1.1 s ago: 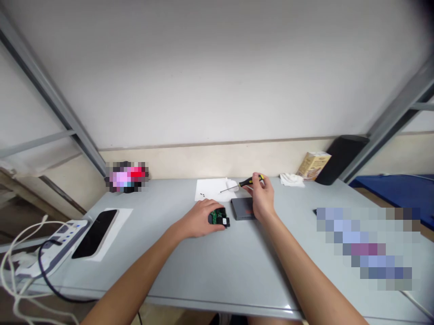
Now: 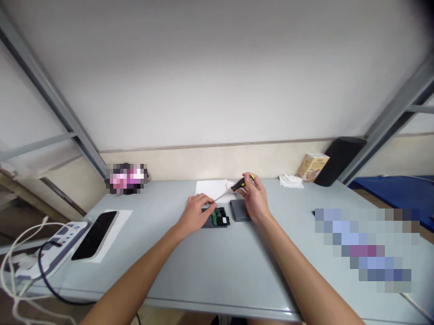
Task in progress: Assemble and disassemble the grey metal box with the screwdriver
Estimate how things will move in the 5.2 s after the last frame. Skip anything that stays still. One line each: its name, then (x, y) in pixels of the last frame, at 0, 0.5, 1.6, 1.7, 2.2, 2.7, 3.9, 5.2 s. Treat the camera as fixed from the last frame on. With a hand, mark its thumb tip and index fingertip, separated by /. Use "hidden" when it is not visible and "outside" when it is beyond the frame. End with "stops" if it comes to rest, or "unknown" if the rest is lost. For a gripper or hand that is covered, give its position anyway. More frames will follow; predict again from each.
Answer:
black and yellow screwdriver: (237, 186) (236, 186) (235, 185) (235, 185) (235, 185) (234, 185) (233, 184) (226, 193)
left hand: (214, 204)/(214, 207) (214, 203)/(214, 207) (212, 200)/(212, 208) (213, 201)/(211, 207) (212, 201)/(211, 207) (212, 201)/(211, 207) (217, 204)/(213, 209) (221, 226)/(219, 218)
right hand: (245, 175)/(244, 176) (244, 175)/(243, 176) (244, 175)/(243, 176) (244, 175)/(242, 175) (244, 175)/(241, 175) (243, 174)/(240, 173) (240, 176)/(238, 170) (225, 189)/(223, 183)

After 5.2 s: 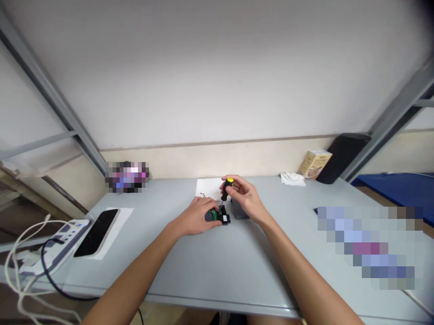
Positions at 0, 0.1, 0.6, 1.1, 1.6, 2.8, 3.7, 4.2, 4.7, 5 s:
black and yellow screwdriver: (226, 190) (226, 191) (227, 192) (227, 191) (228, 191) (226, 192) (228, 192) (229, 193) (230, 193) (235, 191)
right hand: (225, 187)/(223, 181) (225, 189)/(223, 183) (224, 188)/(225, 184) (225, 187)/(223, 182) (226, 187)/(225, 181) (222, 190)/(221, 185) (234, 177)/(227, 183) (231, 178)/(228, 184) (233, 178)/(230, 184) (243, 171)/(234, 180)

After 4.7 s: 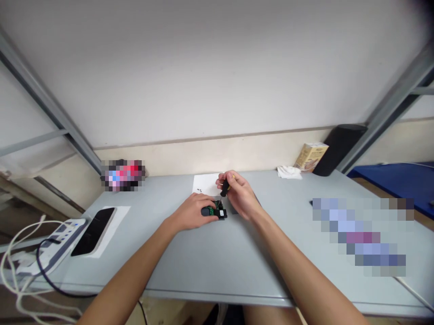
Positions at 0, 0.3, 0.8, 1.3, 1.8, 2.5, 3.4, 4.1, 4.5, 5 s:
right hand: (228, 173)/(225, 179) (238, 166)/(229, 175) (234, 168)/(229, 174) (232, 170)/(231, 179) (231, 171)/(233, 181) (237, 165)/(227, 174) (229, 175)/(234, 182) (231, 172)/(232, 180) stops

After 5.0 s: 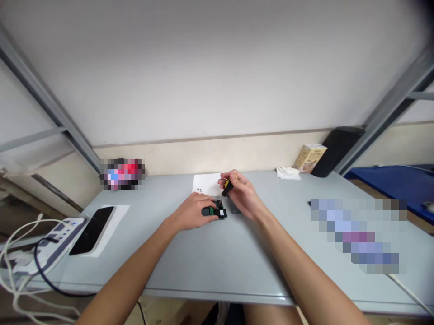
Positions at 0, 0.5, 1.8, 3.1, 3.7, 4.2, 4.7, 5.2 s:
black and yellow screwdriver: (227, 189) (227, 188) (229, 186) (248, 193) (241, 199) (232, 200) (250, 177) (222, 184)
metal box base with green circuit board: (212, 210) (213, 211) (213, 210) (216, 208) (217, 208) (219, 212) (222, 208) (219, 208)
grey metal box cover: (235, 207) (235, 207) (235, 207) (244, 202) (230, 208) (224, 210) (222, 204) (219, 199)
left hand: (219, 218)/(217, 212) (219, 218)/(217, 212) (219, 218)/(217, 213) (209, 222)/(214, 197) (210, 221)/(211, 200) (216, 229)/(219, 199) (211, 200)/(210, 211) (191, 186)/(196, 187)
right hand: (230, 173)/(230, 179) (233, 172)/(230, 178) (237, 166)/(230, 174) (247, 215)/(239, 192) (236, 217)/(231, 203) (222, 210)/(219, 200) (256, 162)/(248, 162) (228, 178)/(226, 177)

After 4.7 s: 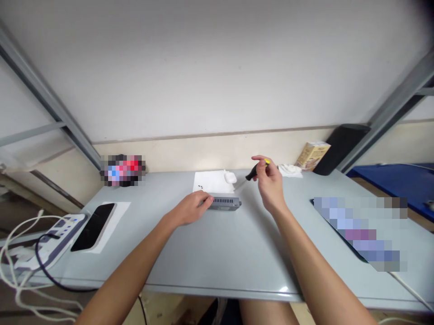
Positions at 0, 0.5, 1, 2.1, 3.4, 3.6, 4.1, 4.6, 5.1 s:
black and yellow screwdriver: (252, 174) (224, 181) (224, 180) (225, 179) (224, 179) (224, 180) (225, 178) (232, 175) (238, 178)
left hand: (213, 197)/(211, 208) (192, 184)/(198, 184) (199, 189)/(203, 186) (200, 187)/(200, 190) (200, 189)/(199, 191) (200, 189)/(199, 191) (201, 188)/(202, 191) (200, 183)/(204, 182) (207, 191)/(209, 194)
right hand: (260, 159)/(250, 159) (230, 175)/(228, 174) (231, 174)/(229, 174) (234, 172)/(230, 173) (232, 172)/(230, 174) (232, 172)/(230, 175) (233, 171)/(231, 171) (243, 165)/(237, 166) (249, 163)/(242, 169)

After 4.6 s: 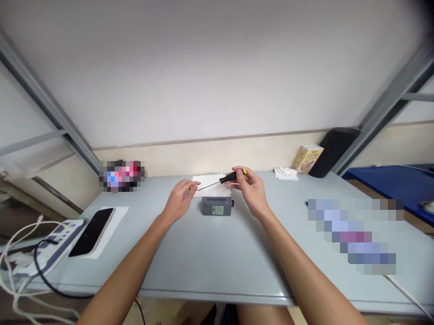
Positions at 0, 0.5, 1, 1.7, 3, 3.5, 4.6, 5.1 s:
black and yellow screwdriver: (227, 179) (232, 181) (229, 183) (225, 180) (219, 183) (219, 183) (259, 174) (252, 180)
left hand: (196, 187)/(201, 186) (203, 195)/(205, 198) (205, 199)/(207, 200) (202, 195)/(207, 200) (196, 191)/(197, 191) (196, 191)/(199, 191) (207, 195)/(210, 185) (218, 206)/(227, 200)
right hand: (237, 169)/(232, 170) (242, 167)/(236, 173) (236, 169)/(232, 172) (234, 172)/(231, 171) (227, 177)/(223, 175) (228, 176)/(224, 175) (277, 156)/(266, 167) (261, 161)/(256, 171)

